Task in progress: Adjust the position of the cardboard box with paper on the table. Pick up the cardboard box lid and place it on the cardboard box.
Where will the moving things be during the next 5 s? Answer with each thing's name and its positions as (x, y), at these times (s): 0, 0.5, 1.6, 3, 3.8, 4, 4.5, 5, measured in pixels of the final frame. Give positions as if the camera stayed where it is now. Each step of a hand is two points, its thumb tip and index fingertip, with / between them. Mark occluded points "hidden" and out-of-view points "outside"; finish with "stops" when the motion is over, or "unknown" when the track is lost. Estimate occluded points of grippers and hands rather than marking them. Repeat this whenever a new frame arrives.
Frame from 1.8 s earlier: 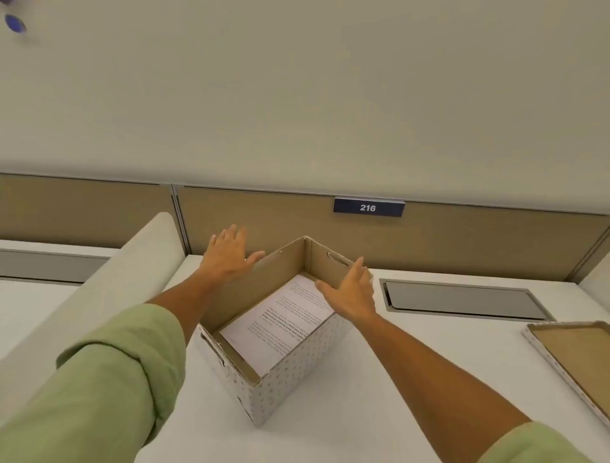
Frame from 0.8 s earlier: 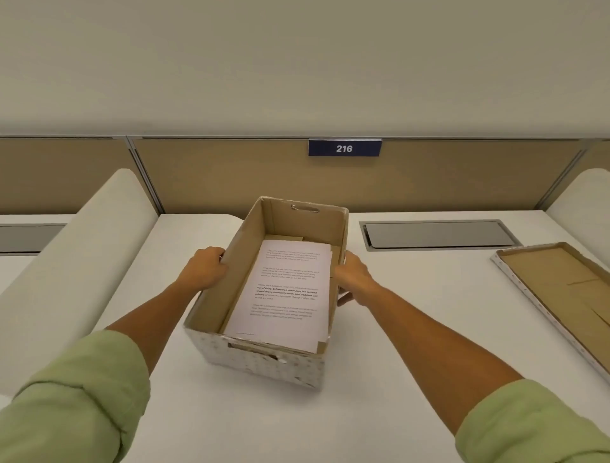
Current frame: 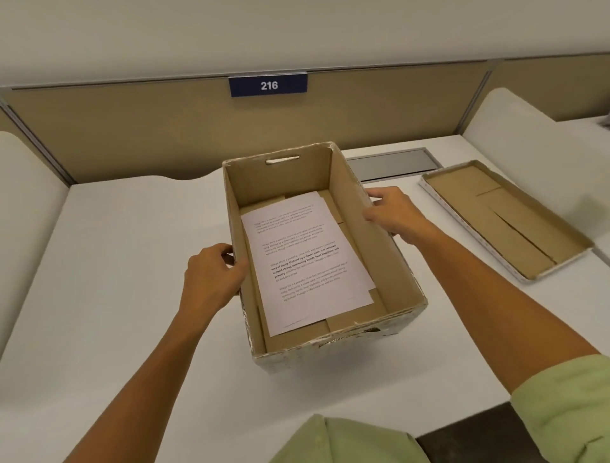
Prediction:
cardboard box with paper inside: (311, 256) (343, 285) (340, 298) (259, 280) stops
heart-patterned cardboard box lid: (501, 219) (501, 219) (501, 219) (501, 219) (501, 219) (505, 217) (517, 208) (574, 193)
left hand: (243, 254)/(235, 245) (290, 289)/(276, 276) (311, 308)/(296, 299) (516, 238)/(475, 199) (446, 227)/(430, 199) (441, 231)/(425, 204) (454, 226)/(433, 201) (510, 235)/(489, 216)
right hand: (362, 209)/(360, 190) (401, 243)/(393, 222) (415, 259)/(411, 237) (510, 251)/(521, 230) (471, 241)/(475, 234) (488, 263)/(487, 248) (512, 220)/(509, 223) outside

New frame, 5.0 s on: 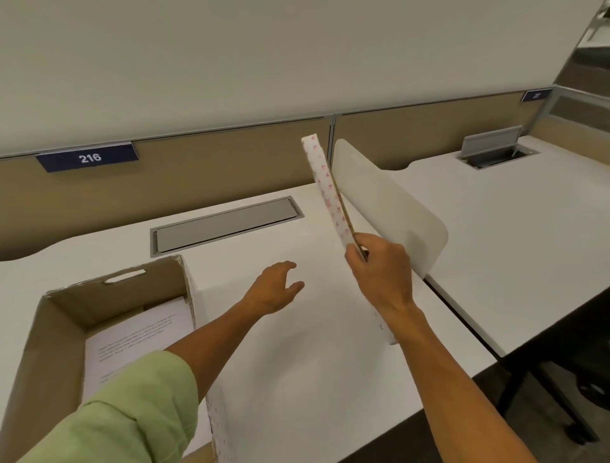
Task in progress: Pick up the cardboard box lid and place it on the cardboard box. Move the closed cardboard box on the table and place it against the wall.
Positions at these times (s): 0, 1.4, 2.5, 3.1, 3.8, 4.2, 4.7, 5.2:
heart-patterned cardboard box lid: (347, 234) (151, 351) (123, 348) (125, 346) (128, 349) (124, 346) (117, 351) (101, 360)
left hand: (302, 280)/(293, 262) outside (10, 373)/(20, 362) (14, 373)/(18, 364) (17, 377)/(28, 369) (18, 370)/(35, 376) (11, 385)/(23, 398) outside
right hand: (348, 242)/(349, 245) (234, 362)/(225, 336) (175, 341)/(178, 328) (177, 326)/(192, 307) (180, 332)/(192, 317) (180, 328)/(191, 321) (179, 334)/(195, 342) (181, 384)/(196, 397)

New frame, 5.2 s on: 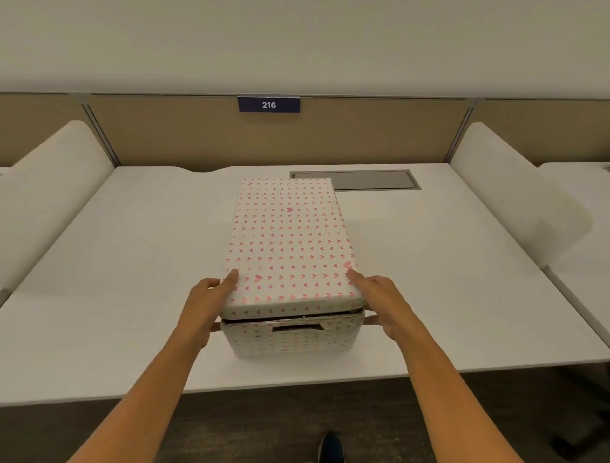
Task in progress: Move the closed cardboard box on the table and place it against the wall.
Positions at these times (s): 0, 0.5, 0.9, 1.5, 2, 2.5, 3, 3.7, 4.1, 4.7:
heart-patterned cardboard box lid: (290, 240) (290, 241) (292, 242) (293, 243) (295, 245) (294, 247) (296, 247) (297, 250) (297, 253) (298, 258)
left hand: (235, 270)/(231, 282) (236, 281)/(236, 288) (237, 289)/(238, 290) (236, 293)/(236, 303) (235, 293)/(236, 301) (235, 295)/(236, 297) (236, 294)/(237, 305) (264, 244)/(246, 228) (274, 215)/(254, 197) (273, 214)/(256, 195)
right hand: (347, 269)/(348, 285) (353, 283)/(349, 284) (354, 281)/(352, 287) (360, 288)/(356, 299) (368, 297)/(366, 310) (371, 303)/(367, 311) (369, 309)/(365, 310) (323, 258)/(344, 233) (310, 214)/(331, 196) (307, 215)/(327, 195)

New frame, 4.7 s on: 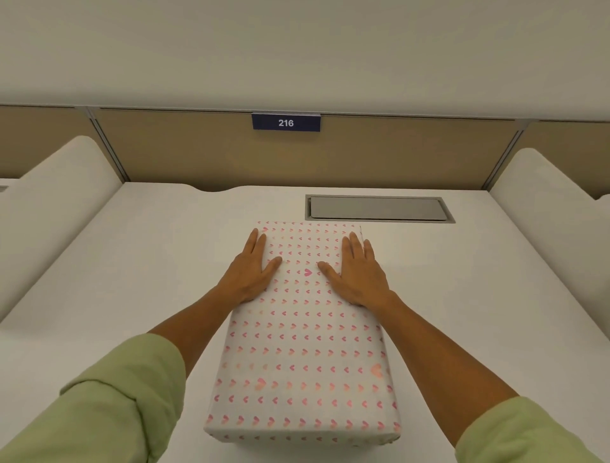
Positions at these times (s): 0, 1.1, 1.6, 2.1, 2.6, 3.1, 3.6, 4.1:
cardboard box with paper inside: hidden (309, 445) (267, 403) (107, 318) (39, 257) (28, 228) (63, 248) (81, 259)
heart-patterned cardboard box lid: (307, 313) (306, 311) (273, 278) (144, 206) (104, 154) (77, 147) (96, 182) (110, 195)
left hand: (280, 260)/(262, 233) (234, 292)/(254, 305) (199, 252)/(218, 276) (80, 177)/(100, 206) (38, 118)/(49, 145) (24, 124)/(38, 148) (58, 162)/(60, 181) (76, 180)/(76, 195)
right hand: (320, 263)/(345, 236) (362, 302)/(345, 310) (330, 268)/(314, 279) (196, 192)/(194, 206) (163, 143)/(167, 160) (123, 136)/(130, 151) (137, 172)/(142, 183) (147, 184)/(152, 194)

